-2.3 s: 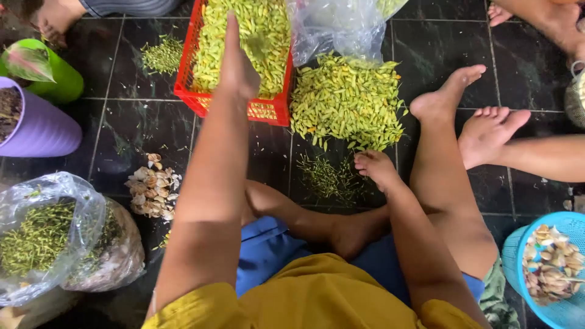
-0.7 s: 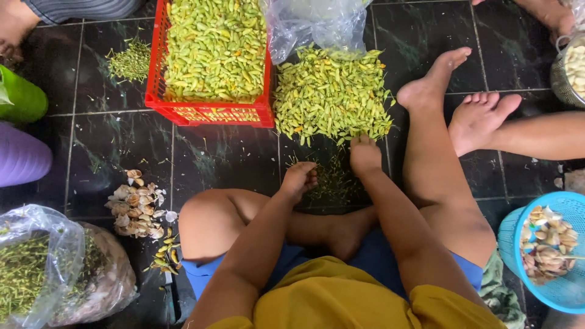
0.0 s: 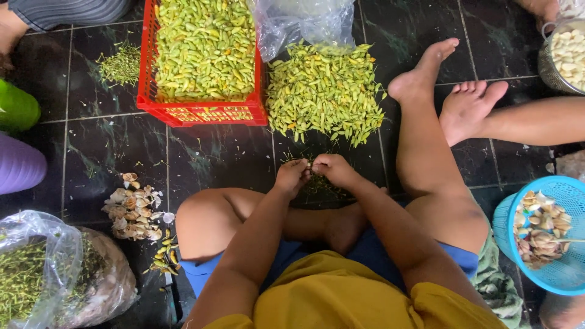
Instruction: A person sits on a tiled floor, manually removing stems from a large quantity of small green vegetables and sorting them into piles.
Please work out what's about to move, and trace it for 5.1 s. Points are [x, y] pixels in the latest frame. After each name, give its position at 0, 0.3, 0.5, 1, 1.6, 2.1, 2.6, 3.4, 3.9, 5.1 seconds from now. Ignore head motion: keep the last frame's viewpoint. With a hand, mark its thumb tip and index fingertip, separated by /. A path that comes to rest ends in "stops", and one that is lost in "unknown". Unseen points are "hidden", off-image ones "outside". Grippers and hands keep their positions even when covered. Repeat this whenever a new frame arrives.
small green chili: hidden hidden hidden hidden hidden [331, 147] [323, 152] [314, 164] hidden hidden
left hand: [305, 159]/[307, 163] [304, 160]/[308, 162] [308, 161]/[310, 163] [318, 175]/[312, 176] [318, 164]/[314, 166] [324, 178]/[323, 175] [310, 157]/[309, 162] [311, 159]/[312, 159] [310, 158]/[312, 156] [322, 167]/[313, 160]
right hand: [314, 168]/[313, 168] [342, 141]/[345, 138] [343, 138]/[345, 138] [319, 157]/[323, 160] [329, 145]/[334, 144] [328, 160]/[329, 165] [327, 153]/[336, 156] [320, 165]/[319, 167] [322, 162]/[318, 165] [319, 165]/[320, 160]

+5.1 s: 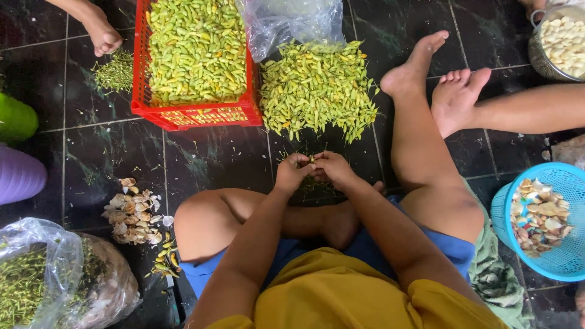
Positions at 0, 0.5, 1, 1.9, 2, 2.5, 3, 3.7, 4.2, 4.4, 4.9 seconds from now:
left hand: [315, 165]/[307, 158] [314, 169]/[308, 165] [305, 165]/[310, 165] [307, 158]/[304, 159] [309, 161]/[305, 159] [300, 163]/[299, 161] [300, 157]/[299, 162] [304, 156]/[305, 158] [314, 172]/[314, 172] [306, 163]/[312, 161] [307, 158]/[306, 160]
right hand: [313, 163]/[313, 158] [311, 159]/[317, 163] [352, 141]/[353, 133] [311, 166]/[311, 164] [312, 167]/[313, 169] [332, 148]/[340, 150] [307, 165]/[306, 165] [342, 149]/[343, 147] [318, 155]/[322, 157] [357, 148]/[359, 148] [314, 165]/[311, 163]

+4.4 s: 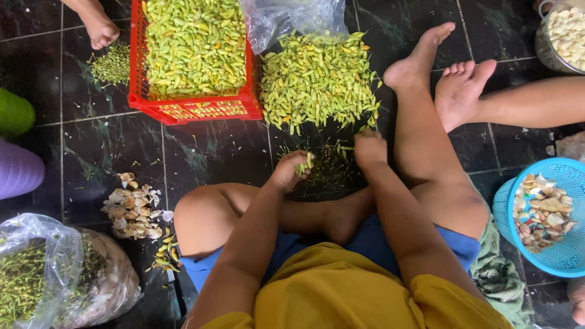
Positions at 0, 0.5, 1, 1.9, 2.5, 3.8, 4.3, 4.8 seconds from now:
handful of green chilies: [304, 164] [300, 159] [301, 162] [308, 166] [301, 166] [215, 61] hidden hidden
left hand: [307, 158]/[313, 156] [309, 152]/[307, 154] [305, 150]/[305, 150] [319, 162]/[317, 160] [306, 150]/[303, 153] [191, 42]/[214, 42] [179, 39]/[171, 28] [267, 109]/[263, 101]
right hand: [359, 143]/[361, 143] [316, 160]/[313, 158] [336, 146]/[337, 146] [323, 149]/[324, 148] [332, 148]/[333, 146] [327, 144]/[328, 144] [344, 147]/[343, 147] [322, 142]/[323, 144]

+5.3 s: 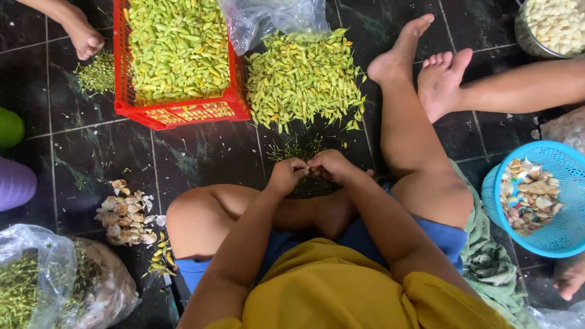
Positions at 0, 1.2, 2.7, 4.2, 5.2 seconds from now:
left hand: [306, 173]/[305, 167] [300, 160]/[307, 167] [309, 166]/[306, 166] [310, 170]/[311, 168] [313, 166]/[311, 164]
right hand: [310, 163]/[312, 166] [366, 141]/[366, 140] [309, 161]/[309, 161] [308, 158]/[310, 159] [314, 153]/[314, 158]

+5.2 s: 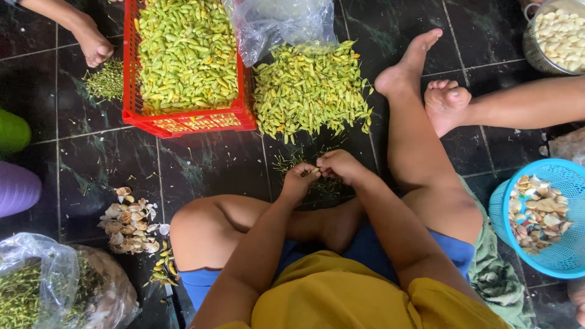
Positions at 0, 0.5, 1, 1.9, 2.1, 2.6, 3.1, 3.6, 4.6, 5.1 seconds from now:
small green chili: hidden hidden hidden hidden hidden [338, 150] [316, 163] hidden hidden hidden
left hand: [318, 173]/[315, 171] [307, 171]/[312, 171] [310, 161]/[314, 162] [319, 168]/[314, 166] [319, 171]/[312, 168] [315, 173]/[318, 167] [315, 164]/[314, 167] [307, 166]/[307, 165] [311, 160]/[314, 160] [303, 156]/[304, 160]
right hand: [318, 160]/[319, 164] [411, 69]/[395, 80] [349, 140]/[351, 143] [323, 158]/[323, 156] [318, 166]/[317, 166] [344, 152]/[345, 151] [327, 164]/[329, 165] [331, 149]/[340, 149] [349, 128]/[352, 128] [307, 163]/[309, 165]

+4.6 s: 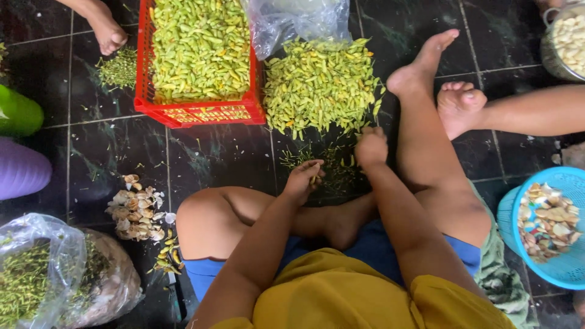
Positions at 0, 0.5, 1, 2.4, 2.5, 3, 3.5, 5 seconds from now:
left hand: [318, 164]/[321, 163] [310, 159]/[311, 162] [312, 162]/[311, 164] [318, 162]/[318, 169] [320, 164]/[319, 169] [308, 159]/[309, 162] [326, 175]/[322, 174] [310, 161]/[311, 167]
right hand: [358, 132]/[361, 132] [314, 166]/[316, 168] [353, 150]/[351, 153] [325, 171]/[327, 170] [320, 172]/[327, 174] [355, 156]/[357, 158] [342, 162]/[344, 163] [326, 172]/[325, 174]

